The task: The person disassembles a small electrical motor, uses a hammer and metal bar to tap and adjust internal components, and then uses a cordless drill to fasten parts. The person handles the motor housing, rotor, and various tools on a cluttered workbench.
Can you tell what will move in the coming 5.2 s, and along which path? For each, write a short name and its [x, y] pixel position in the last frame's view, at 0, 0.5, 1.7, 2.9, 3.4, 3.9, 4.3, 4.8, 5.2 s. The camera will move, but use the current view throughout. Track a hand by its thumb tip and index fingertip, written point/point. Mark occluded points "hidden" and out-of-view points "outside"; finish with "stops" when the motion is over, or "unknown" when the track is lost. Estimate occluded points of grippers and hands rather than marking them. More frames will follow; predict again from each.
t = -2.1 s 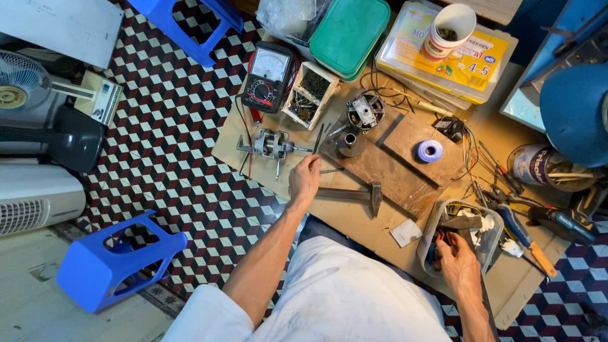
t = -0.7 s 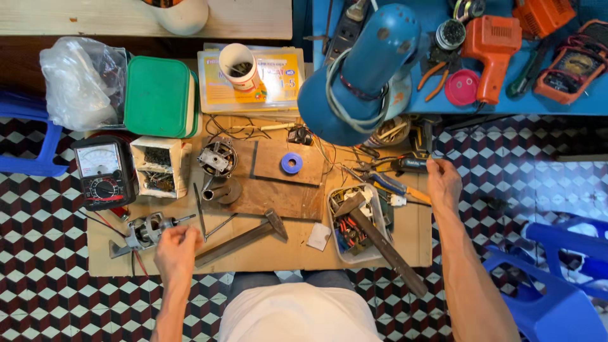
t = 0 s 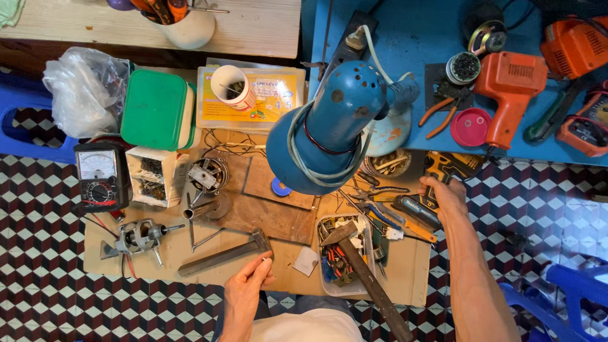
yellow and black cordless drill: [445, 173] [459, 265] [334, 309] [294, 291] [252, 239] [254, 188] [245, 182] [239, 176] [237, 166]
left hand: [265, 264]/[268, 259] [302, 226]/[307, 220] [228, 203]/[243, 209] [220, 188]/[235, 194] [248, 178]/[255, 175] [255, 169]/[264, 162] [255, 169]/[260, 160] [256, 168]/[262, 161] [215, 189]/[219, 177]
right hand: [425, 181]/[428, 179] [424, 278]/[433, 278] [298, 314]/[311, 296] [258, 296]/[268, 276] [213, 251]/[223, 234] [221, 209]/[239, 191] [215, 205]/[232, 187] [207, 203]/[232, 188] [215, 195]/[232, 182]

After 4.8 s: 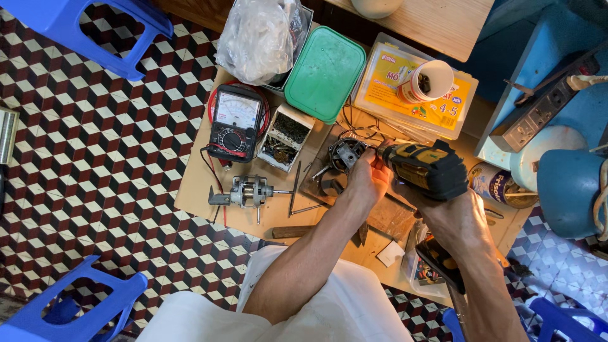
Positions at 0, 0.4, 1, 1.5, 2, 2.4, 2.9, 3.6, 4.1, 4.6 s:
yellow and black cordless drill: [425, 169] [419, 157] [426, 160] [417, 154] [416, 155] [416, 152] [420, 151] [414, 150] stops
left hand: [372, 150]/[380, 145] [344, 163]/[344, 150] [342, 178]/[336, 140] [347, 182]/[346, 138] [346, 180]/[338, 138] [341, 176]/[340, 135] [341, 176]/[336, 133] stops
right hand: [396, 190]/[409, 178] [397, 182]/[406, 171] [398, 184]/[408, 173] [392, 183]/[405, 189] [389, 180]/[400, 184] [390, 181]/[400, 179] [390, 180]/[400, 172] [389, 177]/[397, 176] [383, 179]/[395, 182] [385, 179]/[395, 181]

